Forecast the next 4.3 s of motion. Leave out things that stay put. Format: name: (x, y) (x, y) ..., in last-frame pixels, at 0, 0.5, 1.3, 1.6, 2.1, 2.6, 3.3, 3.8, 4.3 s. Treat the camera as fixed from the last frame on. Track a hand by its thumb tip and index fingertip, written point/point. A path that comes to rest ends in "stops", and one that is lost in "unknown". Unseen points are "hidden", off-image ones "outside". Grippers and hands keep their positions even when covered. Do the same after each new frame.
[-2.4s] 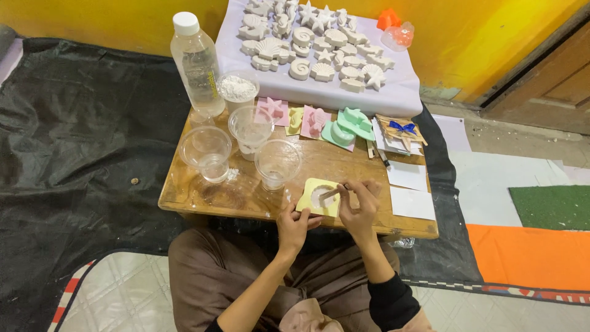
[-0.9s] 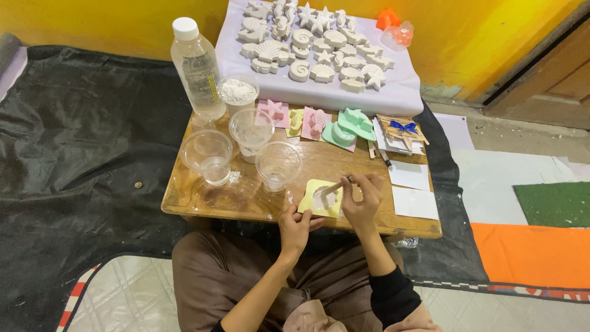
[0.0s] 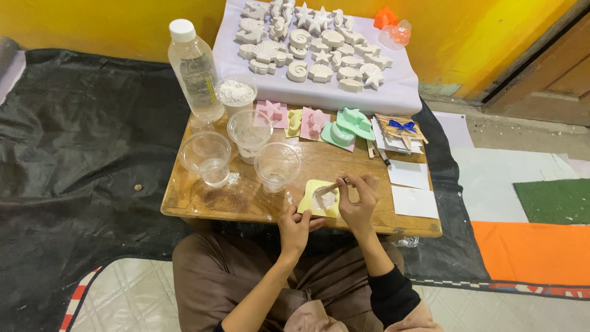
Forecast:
wooden stirring stick with dark end: (330, 188) (335, 188) (342, 188) (341, 193) (340, 193) (334, 197) (335, 196) (340, 193) (339, 192)
right hand: (337, 177)/(338, 177) (346, 176)/(347, 178) (347, 178)/(346, 183) (346, 182)/(345, 186) (348, 180)/(347, 183) (344, 184)/(344, 186) (348, 187)/(350, 187) (355, 183)/(355, 185) (352, 183)/(353, 186)

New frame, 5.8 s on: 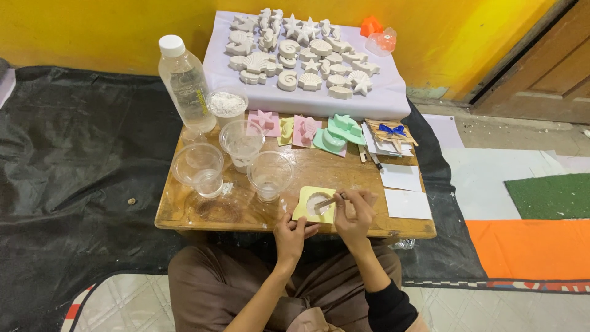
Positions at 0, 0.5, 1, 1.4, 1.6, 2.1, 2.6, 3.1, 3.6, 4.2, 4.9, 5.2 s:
wooden stirring stick with dark end: (327, 202) (331, 196) (337, 194) (353, 170) (320, 154) (273, 173) stops
left hand: (306, 218)/(302, 211) (306, 218)/(305, 212) (305, 218)/(299, 209) (305, 218)/(297, 208) (306, 217)/(301, 205) (306, 218)/(303, 205) (304, 218)/(297, 208) (305, 215)/(304, 211) (302, 215)/(305, 219) (292, 215)/(298, 222) (303, 222)/(307, 221) (302, 223)/(306, 223)
right hand: (337, 191)/(337, 193) (344, 187)/(345, 190) (350, 182)/(351, 185) (373, 161)/(373, 159) (346, 136)/(341, 137) (320, 137)/(324, 127) (339, 190)/(334, 191) (328, 188)/(330, 182) (327, 185)/(328, 173) (325, 185)/(327, 172) (318, 188)/(318, 180) (325, 185)/(326, 177)

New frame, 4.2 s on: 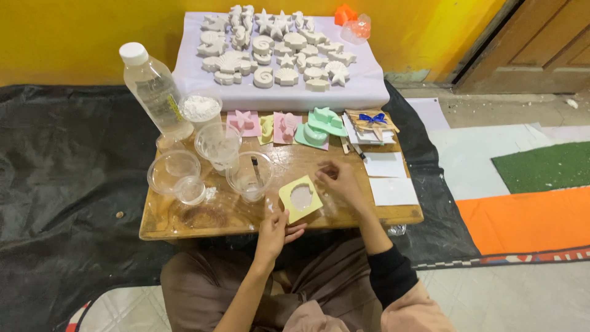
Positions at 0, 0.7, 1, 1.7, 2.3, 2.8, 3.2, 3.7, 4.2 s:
wooden stirring stick with dark end: (257, 171) (257, 171) (257, 171) (257, 171) (257, 171) (257, 171) (250, 175) (231, 177) (231, 177)
clear plastic cup: (250, 176) (250, 176) (250, 176) (250, 176) (250, 176) (250, 176) (244, 180) (225, 184) (225, 184)
left hand: (284, 209)/(291, 216) (295, 215)/(300, 214) (294, 216)/(298, 216) (278, 230)/(281, 239) (275, 229)/(277, 230) (269, 210)/(237, 198) (261, 191)/(228, 184) (264, 221)/(243, 216) (275, 224)/(268, 220)
right hand: (314, 178)/(315, 165) (308, 181)/(307, 174) (314, 177)/(314, 169) (396, 186)/(394, 191) (448, 183)/(445, 185) (498, 219)/(498, 224) (367, 200)/(365, 183) (395, 195)/(402, 186) (384, 194)/(415, 187)

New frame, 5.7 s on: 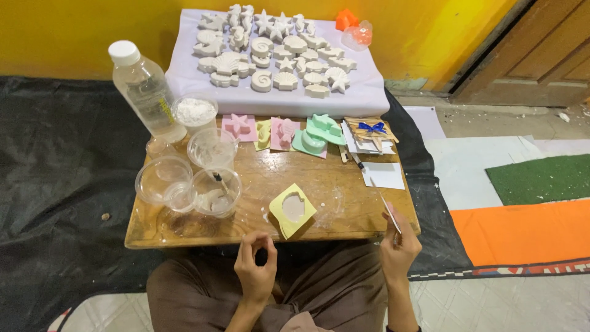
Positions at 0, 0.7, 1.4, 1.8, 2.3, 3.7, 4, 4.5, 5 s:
white paper card: (390, 213) (360, 243) stops
popsicle-stick fan with blue bow: (372, 129) (372, 129) (372, 129) (367, 134) (402, 117) (328, 165) (327, 187) (321, 193) (345, 180)
left hand: (269, 240)/(268, 236) (273, 223)/(263, 207) (270, 218)/(264, 206) (268, 210)/(268, 193) (271, 214)/(265, 199) (278, 210)/(276, 195) (281, 205)/(278, 198) (287, 206)/(283, 202) (286, 211)/(285, 205)
right hand: (390, 219)/(390, 207) (381, 249)/(374, 221) (375, 165)/(372, 163) (373, 153)/(377, 148) (439, 103)/(438, 113) (333, 171)/(331, 173) (336, 169)/(334, 172) (333, 174)/(336, 177) (342, 172)/(340, 177)

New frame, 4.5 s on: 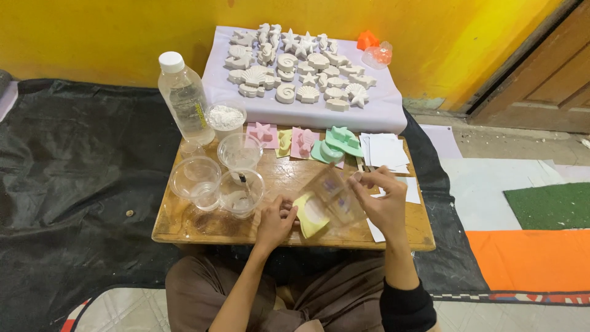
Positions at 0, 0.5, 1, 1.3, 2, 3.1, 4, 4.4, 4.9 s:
popsicle-stick fan with blue bow: (336, 196) (360, 184) (337, 200) (356, 182) (334, 208) (365, 180) (333, 202) (337, 205) (336, 206)
left hand: (301, 210)/(297, 206) (300, 215)/(299, 209) (300, 212)/(302, 210) (298, 211)/(302, 210) (299, 212)/(301, 210) (297, 213)/(300, 211) (299, 220)/(299, 206) (298, 223)/(298, 206) (298, 227)/(301, 210)
right hand: (348, 179)/(350, 182) (357, 178)/(354, 182) (354, 184)/(354, 189) (357, 182)/(355, 190) (349, 195)/(353, 202) (363, 185)/(362, 190) (356, 189)/(362, 200) (354, 190)/(357, 197) (353, 189)/(357, 196)

